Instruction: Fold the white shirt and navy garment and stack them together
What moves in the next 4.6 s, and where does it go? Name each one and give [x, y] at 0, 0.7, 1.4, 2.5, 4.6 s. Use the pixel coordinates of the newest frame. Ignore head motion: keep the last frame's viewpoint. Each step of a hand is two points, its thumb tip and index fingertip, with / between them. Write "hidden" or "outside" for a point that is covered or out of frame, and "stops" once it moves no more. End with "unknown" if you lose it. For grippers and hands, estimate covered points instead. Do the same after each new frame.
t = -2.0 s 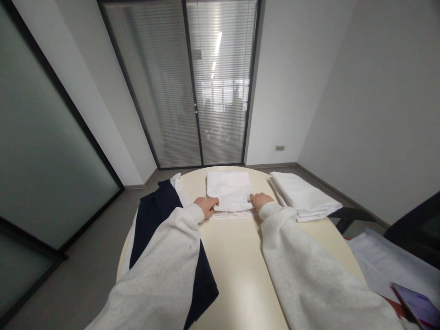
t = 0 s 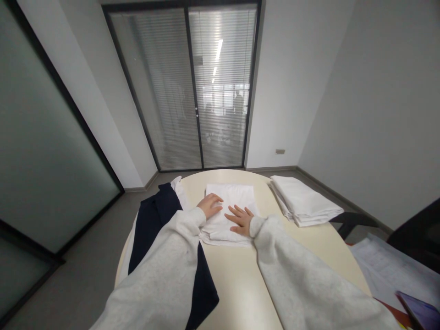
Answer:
folded white shirt: [228, 214] [228, 219] [234, 237] stops
left hand: [222, 209]/[223, 203] [219, 206]/[220, 200] [216, 204]/[213, 211] [209, 204]/[209, 195] [216, 208]/[211, 199]
right hand: [230, 230]/[225, 216] [236, 210]/[234, 198] [248, 202]/[246, 203] [254, 202]/[251, 196] [251, 203]/[254, 200]

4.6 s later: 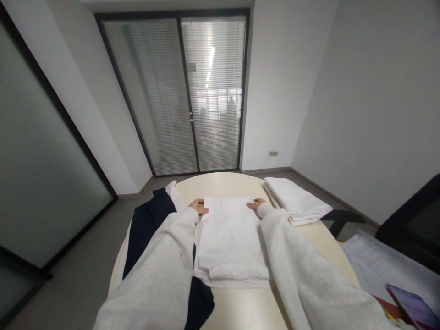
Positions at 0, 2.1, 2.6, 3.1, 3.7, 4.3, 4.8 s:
folded white shirt: [230, 237] [226, 220] [230, 220] [230, 221] [224, 223] [225, 221] [226, 220]
left hand: [211, 211]/[206, 202] [202, 205]/[199, 201] [201, 206]/[199, 208] [202, 202]/[203, 207] [220, 218]/[224, 208] [223, 217]/[223, 205] [226, 220]/[222, 205]

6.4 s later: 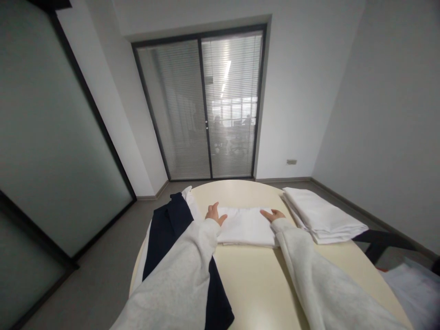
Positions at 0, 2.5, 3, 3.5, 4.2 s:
folded white shirt: [245, 226] hidden [330, 209] stops
navy collared shirt: [168, 237] [168, 237] [168, 237] [168, 237] [198, 258]
left hand: [225, 216]/[218, 203] [219, 211]/[216, 204] [220, 211]/[216, 205] [219, 210]/[217, 205] [180, 206]/[174, 207]

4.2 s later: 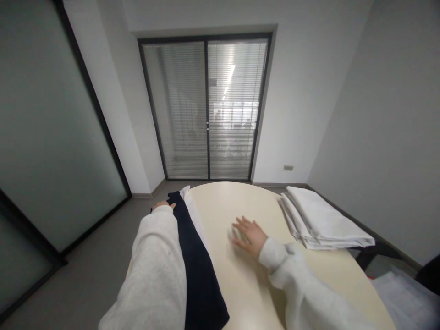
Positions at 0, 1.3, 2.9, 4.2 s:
navy collared shirt: [191, 257] [200, 252] [225, 255] [232, 249]
left hand: [176, 204]/[170, 205] [180, 210]/[175, 205] [213, 206]/[202, 200] [216, 221]/[213, 218]
right hand: [236, 241]/[235, 225] [228, 249]/[228, 247] [245, 220]/[253, 220] [233, 229]/[241, 219]

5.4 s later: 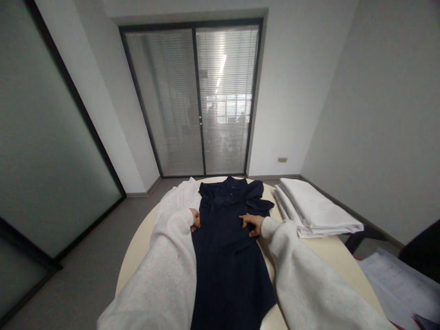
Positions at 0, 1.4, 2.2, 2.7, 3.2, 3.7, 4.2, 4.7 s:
navy collared shirt: [229, 244] [235, 245] [241, 246] [238, 247] [238, 247] [238, 249] [231, 247] [230, 246]
left hand: [203, 225]/[200, 227] [214, 223]/[210, 217] [219, 231]/[220, 228] [214, 214]/[213, 211] [209, 215]/[206, 204] [203, 209]/[203, 203] [214, 209]/[212, 209] [207, 215]/[206, 203]
right hand: [250, 238]/[242, 229] [241, 244]/[235, 223] [272, 269]/[275, 265] [234, 230]/[231, 219] [233, 246]/[225, 230] [234, 238]/[228, 234] [215, 216]/[216, 207] [222, 206]/[224, 195]

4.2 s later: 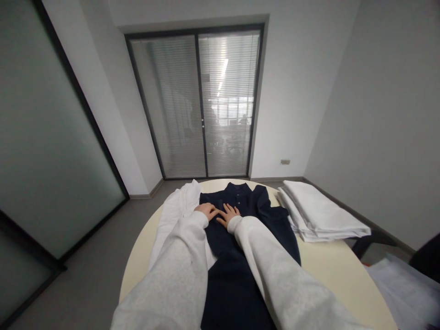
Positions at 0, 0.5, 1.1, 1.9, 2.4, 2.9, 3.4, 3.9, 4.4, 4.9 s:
navy collared shirt: [232, 249] [231, 248] [232, 248] [232, 249] [232, 246] [233, 245] [233, 246] [237, 249] [240, 250] [241, 244]
left hand: [216, 211]/[214, 211] [209, 217]/[207, 205] [210, 222]/[215, 215] [220, 219]/[218, 208] [213, 209]/[210, 202] [202, 214]/[201, 205] [209, 219]/[211, 209] [213, 224]/[215, 210] [214, 226]/[218, 215] [210, 218]/[212, 209]
right hand: [217, 218]/[217, 209] [224, 207]/[226, 197] [231, 211]/[229, 203] [221, 228]/[223, 212] [223, 220]/[225, 208] [223, 218]/[225, 206] [226, 229]/[223, 216] [233, 253]/[222, 237] [236, 239]/[235, 243] [221, 274]/[210, 248]

